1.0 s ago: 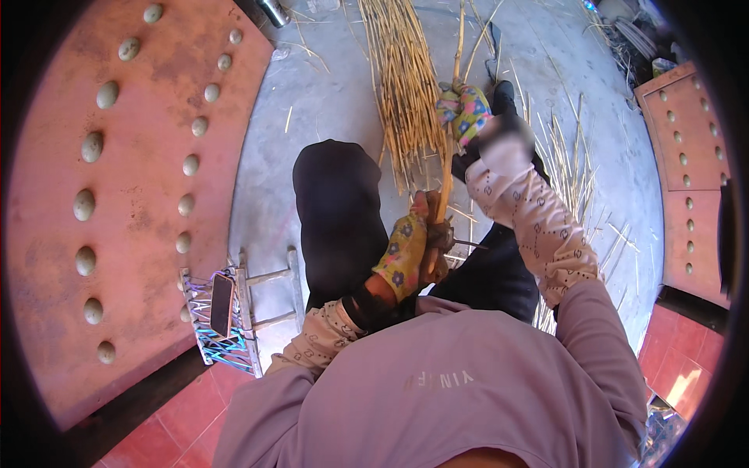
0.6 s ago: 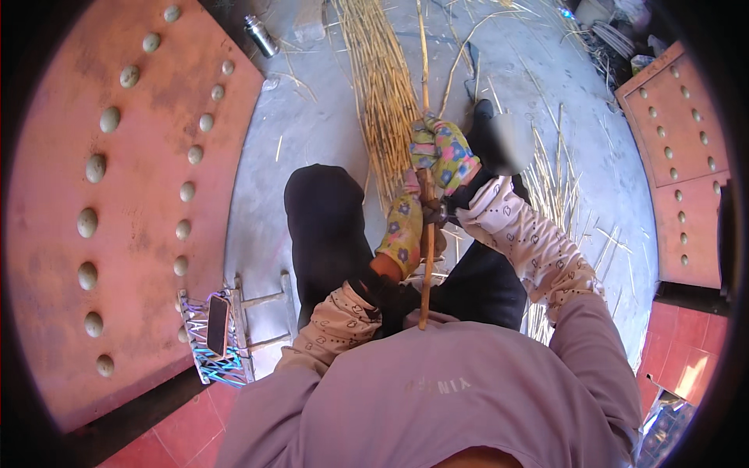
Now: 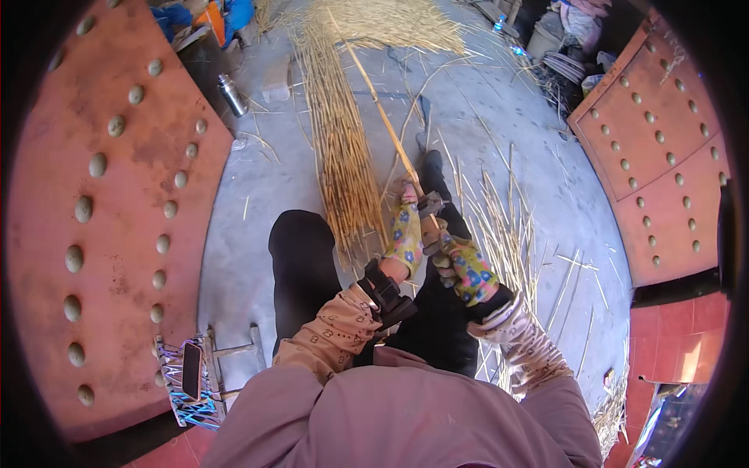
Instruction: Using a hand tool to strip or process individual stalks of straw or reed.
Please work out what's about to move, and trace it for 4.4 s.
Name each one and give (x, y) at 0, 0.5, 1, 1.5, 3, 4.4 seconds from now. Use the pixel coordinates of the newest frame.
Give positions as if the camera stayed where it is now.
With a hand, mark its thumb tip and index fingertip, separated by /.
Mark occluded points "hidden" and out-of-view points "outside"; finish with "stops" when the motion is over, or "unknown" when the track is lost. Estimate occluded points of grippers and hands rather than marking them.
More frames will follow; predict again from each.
wooden stripping tool with metal pin: (428, 211) (406, 161) (464, 196) (447, 190) (452, 212) (314, 176)
long reed stalk: (396, 138) (409, 180) (438, 153) (450, 216) (465, 270) hidden
long reed stalk: (414, 103) (414, 103) (414, 103) (414, 103) hidden (407, 124)
left hand: (409, 189)/(425, 200) (393, 197)/(389, 200) (447, 183)/(454, 188) (426, 167)/(438, 176) (450, 183)/(457, 190) (295, 160)/(315, 161)
right hand: (448, 240)/(435, 252) (514, 367)/(510, 370) (476, 246)/(475, 233) (518, 371)/(514, 367) (470, 323)/(468, 317) (384, 207)/(388, 201)

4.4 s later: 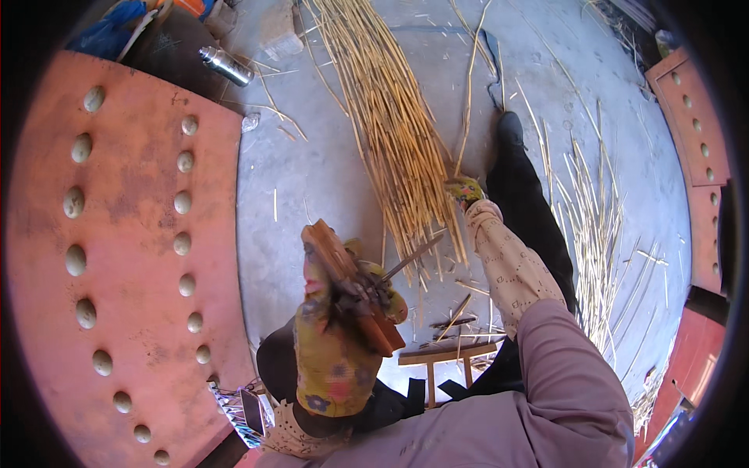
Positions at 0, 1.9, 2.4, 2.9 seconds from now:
wooden stripping tool with metal pin: (353, 290) (487, 418) (490, 375) (495, 368)
long reed stalk: (470, 76) (632, 406) hidden hidden
left hand: (308, 269)/(348, 241) (500, 406)/(513, 395) (486, 359)/(505, 363) (504, 354)/(502, 341)
right hand: (447, 185)/(451, 175) (647, 211)/(637, 222) (602, 249)/(587, 268) (550, 328)/(537, 321)

